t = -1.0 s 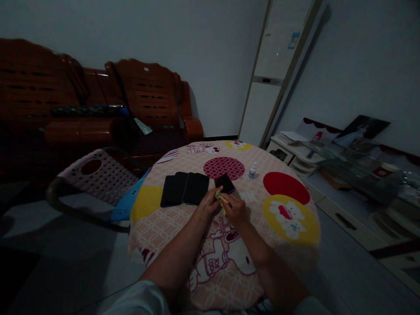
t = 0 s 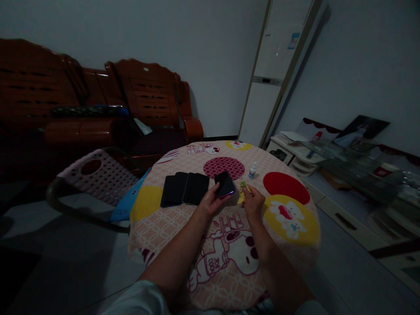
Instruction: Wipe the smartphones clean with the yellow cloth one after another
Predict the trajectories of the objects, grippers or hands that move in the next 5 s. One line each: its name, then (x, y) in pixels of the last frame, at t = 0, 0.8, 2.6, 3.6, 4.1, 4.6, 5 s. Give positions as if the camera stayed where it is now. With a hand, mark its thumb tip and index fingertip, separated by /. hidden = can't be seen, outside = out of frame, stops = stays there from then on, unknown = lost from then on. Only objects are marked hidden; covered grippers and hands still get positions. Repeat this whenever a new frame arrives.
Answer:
black smartphone with white sticker: (224, 185) (226, 181) (227, 194) (224, 190) (229, 197) (232, 207) (232, 204)
yellow cloth: (243, 192) (245, 191) (237, 201) (243, 193) (236, 194) (242, 193) (231, 199)
left hand: (220, 184)/(226, 183) (225, 188)/(225, 186) (221, 190)/(220, 176) (216, 183)/(226, 182) (221, 180)/(235, 186) (231, 187)/(247, 201) (227, 185)/(239, 199)
right hand: (245, 187)/(244, 185) (247, 186)/(245, 185) (237, 197)/(234, 199) (245, 188)/(244, 186) (237, 192)/(234, 189) (241, 189)/(238, 187) (231, 196)/(227, 192)

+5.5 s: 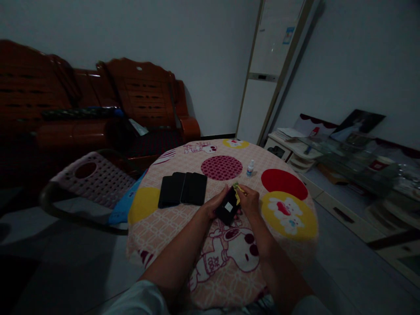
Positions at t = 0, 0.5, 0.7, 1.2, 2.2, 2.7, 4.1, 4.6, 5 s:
black smartphone with white sticker: (229, 204) (227, 202) (227, 202) (227, 201) (225, 198) (222, 196) (218, 193) (220, 193) (223, 192)
yellow cloth: (237, 191) (236, 191) (240, 190) (238, 191) (239, 192) (231, 198) (226, 203) (224, 202) (223, 200)
left hand: (228, 184)/(242, 197) (225, 183)/(239, 196) (227, 184)/(241, 197) (225, 183)/(239, 197) (222, 183)/(237, 194) (215, 179)/(229, 186) (210, 178)/(224, 183) (210, 177)/(226, 184) (214, 178)/(231, 188)
right hand: (237, 189)/(233, 187) (237, 189)/(233, 186) (241, 187)/(238, 184) (240, 188)/(236, 186) (239, 188)/(235, 188) (231, 196)/(226, 196) (225, 200)/(222, 200) (224, 200)/(220, 198) (223, 197)/(219, 193)

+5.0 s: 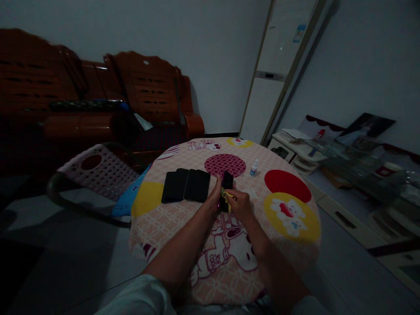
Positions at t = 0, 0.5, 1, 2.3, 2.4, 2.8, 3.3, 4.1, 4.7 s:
black smartphone with white sticker: (226, 190) (221, 185) (213, 183) (218, 184) (219, 186) (226, 196) (221, 192) (222, 196) (223, 197)
yellow cloth: (226, 198) (219, 204) (227, 199) (225, 199) (227, 196) (237, 192) (228, 196) (238, 190) (239, 189)
left hand: (218, 176)/(235, 187) (210, 174)/(228, 179) (202, 173)/(220, 175) (208, 173)/(225, 178) (211, 174)/(227, 179) (224, 179)/(235, 189) (218, 178)/(222, 184) (228, 185)/(231, 190) (228, 185)/(232, 190)
right hand: (226, 195)/(222, 191) (219, 203)/(214, 202) (227, 198)/(223, 201) (226, 197)/(221, 197) (227, 196)/(223, 196) (237, 189)/(233, 187) (229, 195)/(225, 193) (238, 187)/(236, 184) (239, 186)/(238, 182)

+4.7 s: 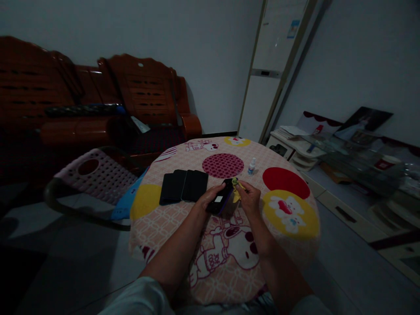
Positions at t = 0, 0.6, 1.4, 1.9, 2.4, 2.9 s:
left hand: (226, 185)/(230, 189) (226, 184)/(229, 187) (228, 186)/(230, 190) (226, 185)/(229, 189) (225, 184)/(228, 189) (219, 179)/(229, 185)

